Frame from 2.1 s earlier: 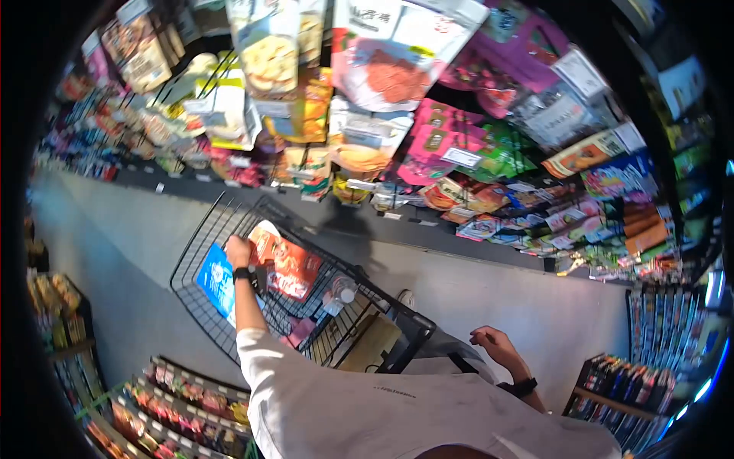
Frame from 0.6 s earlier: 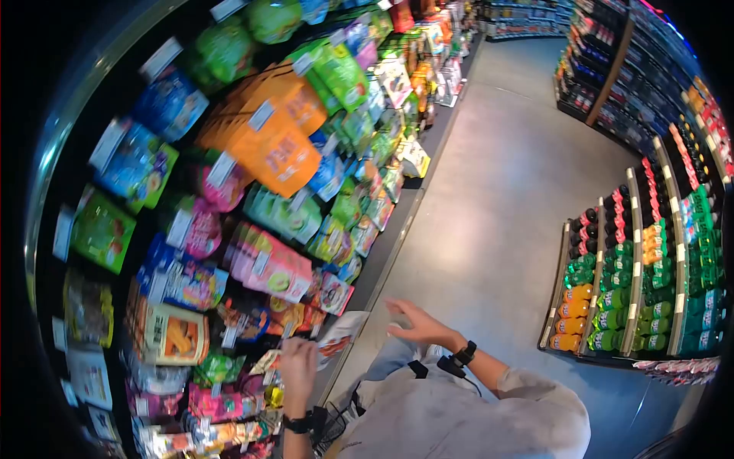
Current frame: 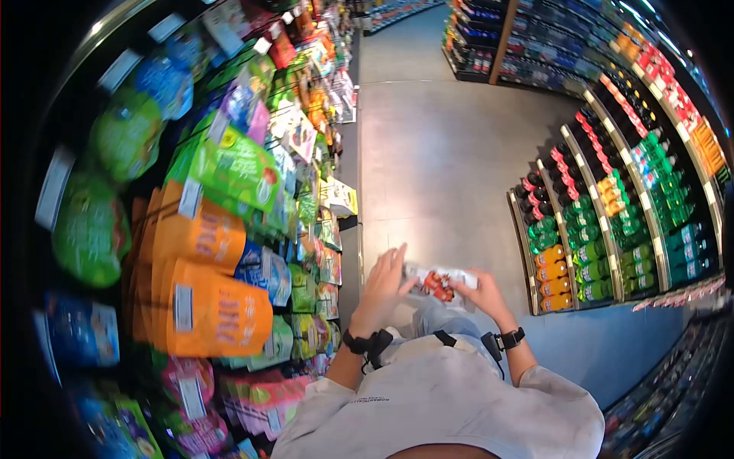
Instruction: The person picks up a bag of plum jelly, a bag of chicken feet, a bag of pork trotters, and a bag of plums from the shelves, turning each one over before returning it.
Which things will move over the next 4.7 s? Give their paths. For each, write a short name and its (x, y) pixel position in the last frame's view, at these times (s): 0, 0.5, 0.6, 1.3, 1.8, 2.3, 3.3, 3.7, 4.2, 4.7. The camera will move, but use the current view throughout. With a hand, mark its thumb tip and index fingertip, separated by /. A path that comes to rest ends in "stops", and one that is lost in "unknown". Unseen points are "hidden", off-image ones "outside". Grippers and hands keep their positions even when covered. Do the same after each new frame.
white bag of pork trotters: (440, 283) (436, 126) (435, 105) (440, 50) (435, 28) (427, 6) outside outside outside outside
left hand: (415, 277)/(403, 245) (422, 136)/(413, 132) (421, 113)/(414, 107) (435, 44)/(432, 41) (430, 24)/(429, 22) (421, 3)/(416, 2) outside outside outside outside
right hand: (454, 285)/(457, 277) (463, 142)/(461, 142) (461, 123)/(456, 125) (455, 56)/(453, 63) (446, 31)/(445, 37) (436, 8)/(435, 12) outside outside outside outside

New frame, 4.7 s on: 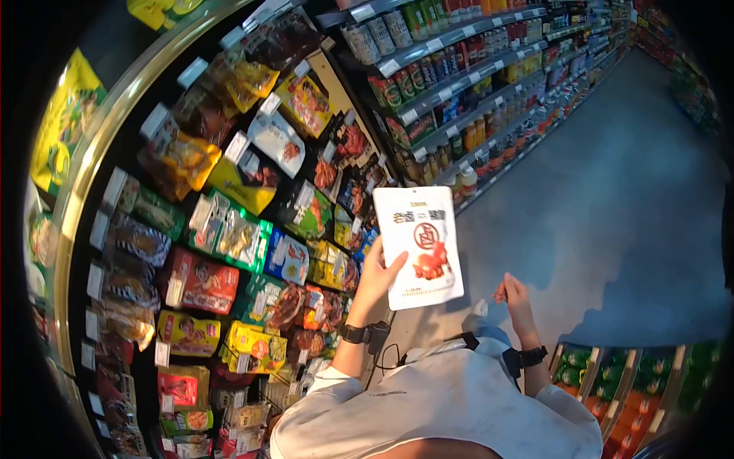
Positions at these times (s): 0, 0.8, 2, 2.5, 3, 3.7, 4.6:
white bag of pork trotters: (419, 247) (346, 90) (342, 74) (342, 72) (339, 70) (337, 75) (325, 83)
left hand: (407, 254)/(398, 234) (342, 87)/(331, 84) (338, 81)/(325, 79) (338, 79)/(326, 78) (335, 76)/(322, 73) (333, 79)/(325, 81) (342, 98)/(332, 103)
right hand: (509, 274)/(501, 293) (467, 121)/(464, 134) (428, 97)/(429, 108) (428, 100)/(429, 110) (428, 103)/(429, 113) (427, 104)/(428, 114) (427, 109)/(427, 119)

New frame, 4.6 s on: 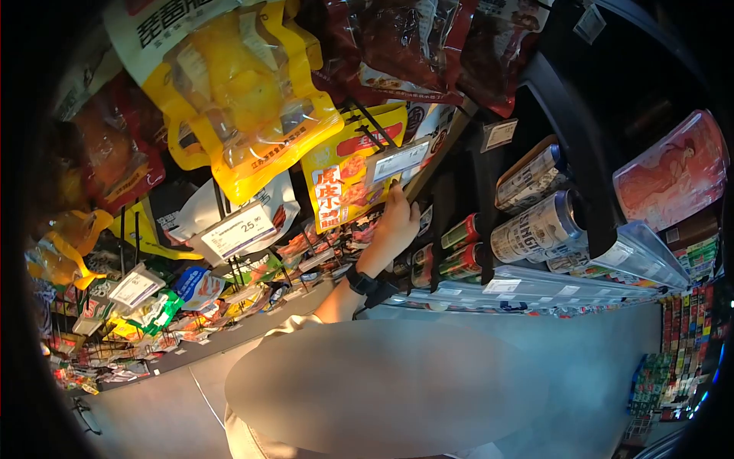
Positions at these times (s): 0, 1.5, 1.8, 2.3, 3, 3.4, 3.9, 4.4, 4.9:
left hand: (414, 204)/(398, 186) (218, 452)/(220, 447) (209, 422)/(212, 417) (208, 404)/(211, 399) outside outside outside unknown
right hand: (468, 329)/(454, 339) (388, 271)/(399, 248) (393, 191)/(413, 174) (393, 195)/(396, 190) (198, 444)/(201, 443) outside unknown

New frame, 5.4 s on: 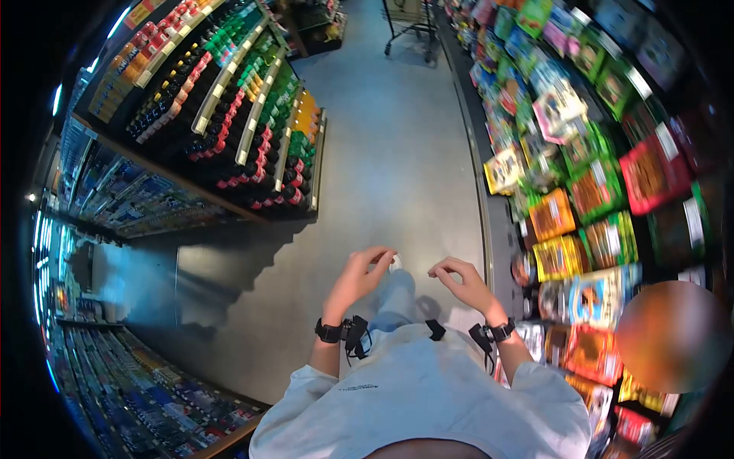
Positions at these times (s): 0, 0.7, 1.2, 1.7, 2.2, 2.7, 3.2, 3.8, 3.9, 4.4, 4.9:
left hand: (391, 255)/(395, 252) (383, 54)/(389, 65) (394, 3)/(400, 11) outside outside outside outside outside outside outside outside
right hand: (438, 271)/(434, 273) (463, 70)/(444, 86) (437, 20)/(437, 25) outside outside outside outside outside outside outside outside

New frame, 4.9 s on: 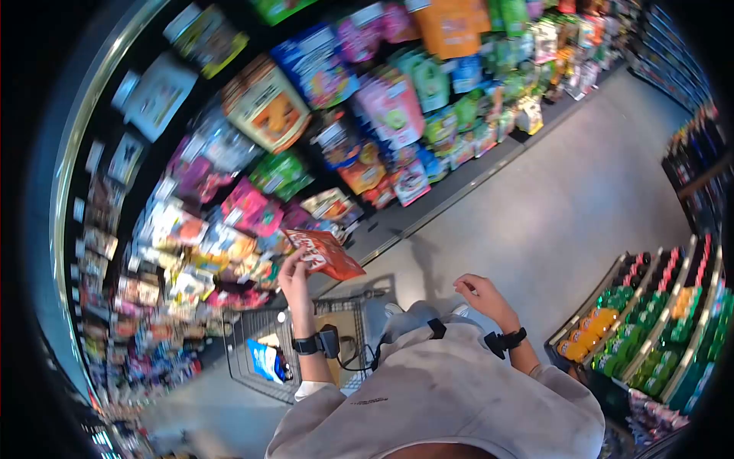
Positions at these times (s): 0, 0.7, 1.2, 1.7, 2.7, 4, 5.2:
red bag of chicken feet: (325, 254) (586, 204) (628, 151) (657, 132) (664, 84) (666, 57) (649, 32)
left hand: (304, 263)/(304, 248) (585, 191)/(600, 190) (608, 149)/(612, 156) (649, 120)/(646, 120) (662, 78)/(663, 81) (667, 56)/(666, 57) (648, 32)/(647, 33)
right hand: (460, 286)/(458, 286) (592, 223)/(572, 226) (637, 167)/(639, 169) (663, 142)/(662, 142) (667, 91)/(666, 93) (671, 68)/(670, 69) (660, 48)/(659, 49)

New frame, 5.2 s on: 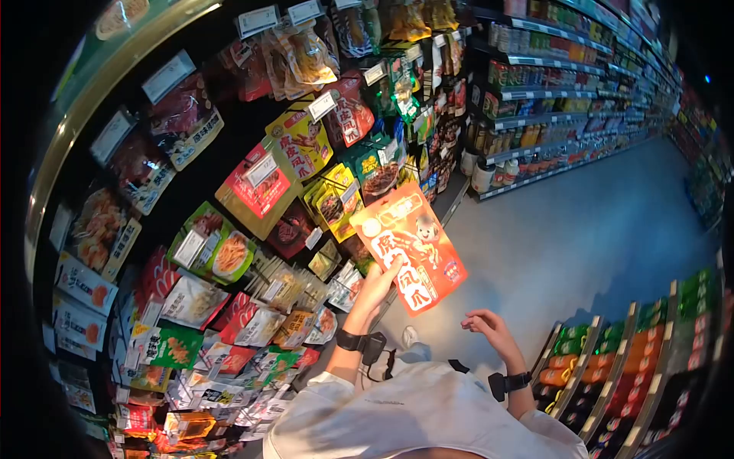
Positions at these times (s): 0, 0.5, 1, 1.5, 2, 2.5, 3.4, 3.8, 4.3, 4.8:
red bag of chicken feet: (409, 247) (380, 145) (379, 119) (381, 119) (380, 118) (369, 118) (356, 114) stops
left hand: (400, 259)/(403, 253) (377, 146)/(377, 148) (379, 116)/(381, 122) (378, 120)/(383, 128) (375, 120)/(378, 127) (362, 119)/(361, 123) (358, 133)/(345, 127) (401, 170)/(395, 168) (412, 322)/(406, 317) outside
right hand: (477, 317)/(468, 316) (465, 209)/(458, 214) (450, 148)/(444, 154) (436, 148)/(431, 156) (437, 151)/(432, 157) unknown

